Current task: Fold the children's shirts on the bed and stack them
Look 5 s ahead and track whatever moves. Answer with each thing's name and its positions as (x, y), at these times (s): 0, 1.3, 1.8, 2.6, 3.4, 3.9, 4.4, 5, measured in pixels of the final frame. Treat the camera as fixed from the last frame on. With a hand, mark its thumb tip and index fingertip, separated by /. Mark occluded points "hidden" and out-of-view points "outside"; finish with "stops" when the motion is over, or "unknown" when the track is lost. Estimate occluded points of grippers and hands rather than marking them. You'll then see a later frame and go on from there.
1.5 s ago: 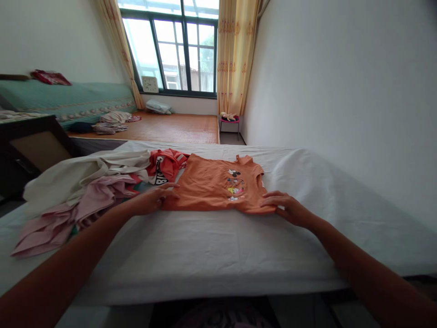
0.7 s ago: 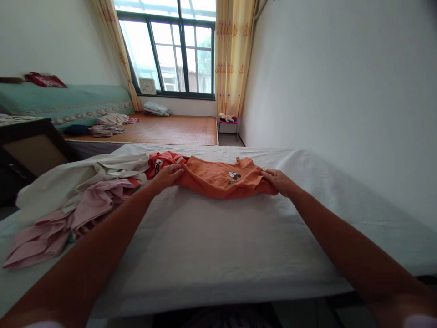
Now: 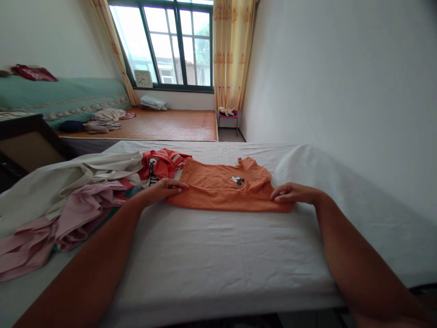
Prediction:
orange cartoon-print shirt: (224, 186) (224, 185) (223, 185) (227, 190) (219, 191) (221, 192) (217, 191) (243, 192)
left hand: (184, 191)/(189, 187) (198, 194)/(202, 184) (190, 172)/(195, 168) (179, 183)/(185, 184) (182, 183)/(182, 180) (185, 187)/(179, 182) (174, 179)/(170, 181) (233, 171)/(231, 169)
right hand: (276, 196)/(273, 197) (257, 184)/(256, 179) (259, 166)/(260, 160) (273, 184)/(275, 187) (244, 200)/(236, 192) (246, 200)/(239, 197) (254, 187)/(248, 186) (264, 174)/(256, 178)

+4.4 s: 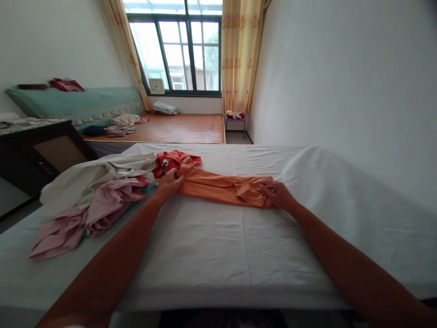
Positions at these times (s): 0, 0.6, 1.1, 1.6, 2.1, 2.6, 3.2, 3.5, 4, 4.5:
orange cartoon-print shirt: (224, 189) (255, 190) (258, 187) (245, 191) (248, 181) (308, 177) (314, 178) stops
red shirt with lettered sleeves: (172, 163) (172, 163) (172, 163) (172, 163) (172, 163) (172, 163) (176, 163) (177, 163) (198, 175) (226, 176)
left hand: (184, 178)/(180, 180) (239, 170)/(237, 168) (243, 187)/(248, 183) (234, 197)/(241, 188) (229, 194)/(234, 184) (211, 181)/(216, 173) (170, 171)/(171, 170) (175, 170)/(175, 173) (228, 181)/(230, 183) (203, 175)/(205, 172)
right hand: (259, 187)/(254, 185) (270, 174)/(261, 178) (264, 187)/(265, 175) (258, 183)/(262, 172) (262, 170)/(263, 165) (324, 178)/(335, 170) (241, 183)/(234, 175) (241, 186)/(234, 182) (234, 189)/(230, 178) (273, 169)/(275, 159)

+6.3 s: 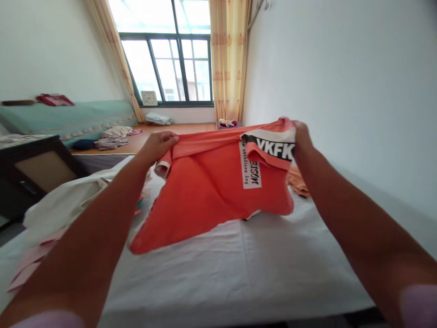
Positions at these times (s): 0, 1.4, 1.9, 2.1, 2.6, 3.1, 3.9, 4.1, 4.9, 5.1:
red shirt with lettered sleeves: (215, 180) (219, 208) (219, 140) (222, 174) (217, 210) (218, 190) (219, 187) (221, 189) (219, 193) (218, 193)
left hand: (177, 140)/(178, 141) (171, 197)/(166, 200) (141, 123)/(139, 118) (149, 187)/(150, 183) (155, 237)/(159, 234) (172, 187)/(169, 183) (173, 193)/(173, 188) (173, 195)/(173, 190) (173, 197)/(174, 195) (173, 198)/(174, 196)
right hand: (276, 122)/(278, 128) (268, 175)/(265, 174) (299, 113)/(296, 116) (294, 166)/(292, 169) (289, 229)/(283, 228) unknown

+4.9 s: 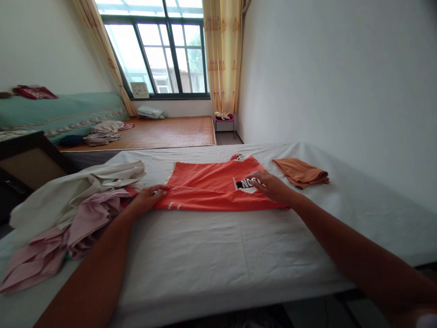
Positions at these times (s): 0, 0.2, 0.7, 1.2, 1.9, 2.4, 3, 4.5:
left hand: (168, 192)/(169, 190) (168, 193)/(169, 191) (168, 194)/(169, 191) (170, 188)/(173, 182) (175, 187)/(178, 179) (183, 196)/(184, 186) (182, 186)/(180, 190) (182, 170)/(184, 170)
right hand: (252, 182)/(246, 179) (242, 190)/(237, 181) (264, 183)/(262, 175) (258, 180)/(259, 175) (260, 172)/(259, 166) (249, 186)/(247, 178) (257, 172)/(255, 172) (227, 165)/(227, 163)

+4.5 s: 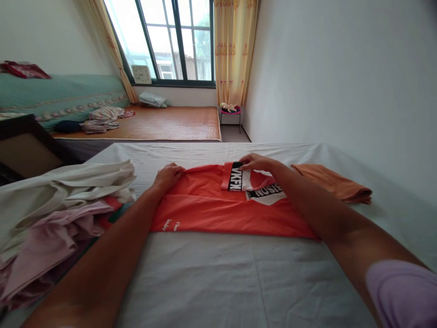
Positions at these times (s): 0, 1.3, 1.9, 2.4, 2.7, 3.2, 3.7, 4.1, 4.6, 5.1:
red shirt with lettered sleeves: (222, 200) (226, 196) (226, 209) (224, 209) (222, 205) (227, 207) (224, 205) stops
left hand: (182, 172)/(185, 172) (172, 164)/(179, 164) (163, 198)/(172, 197) (162, 183)/(164, 178) (163, 181)/(165, 178) (196, 187)/(203, 185) (248, 222)/(249, 222) (257, 236)/(265, 216) (249, 227)/(255, 213) (191, 194)/(192, 186)
right hand: (239, 171)/(238, 168) (271, 149)/(265, 147) (291, 222)/(277, 219) (286, 226)/(274, 226) (285, 232)/(274, 228) (287, 214)/(277, 211) (279, 204)/(274, 203) (273, 214)/(261, 203) (268, 215)/(262, 198) (269, 215)/(262, 198)

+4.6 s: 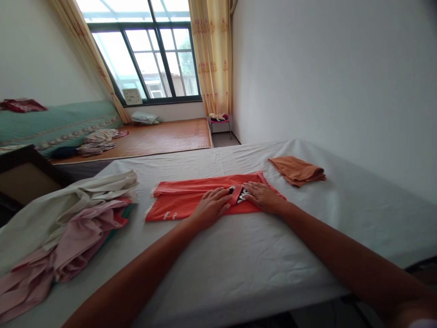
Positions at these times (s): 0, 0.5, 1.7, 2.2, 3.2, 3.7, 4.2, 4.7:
red shirt with lettered sleeves: (208, 194) (211, 196) (213, 197) (213, 197) (215, 196) (228, 194) (254, 196) (245, 191)
left hand: (230, 206)/(234, 196) (185, 191)/(186, 186) (173, 189)/(174, 185) (170, 189)/(169, 185) (169, 195)/(164, 192) (197, 173)/(192, 170) (274, 174)/(264, 166) (237, 193)/(237, 184)
right hand: (245, 197)/(241, 186) (246, 197)/(242, 187) (256, 185)/(253, 179) (247, 192)/(243, 184) (267, 179)/(260, 174) (273, 173)/(265, 170) (286, 167)/(280, 165) (249, 196)/(241, 189)

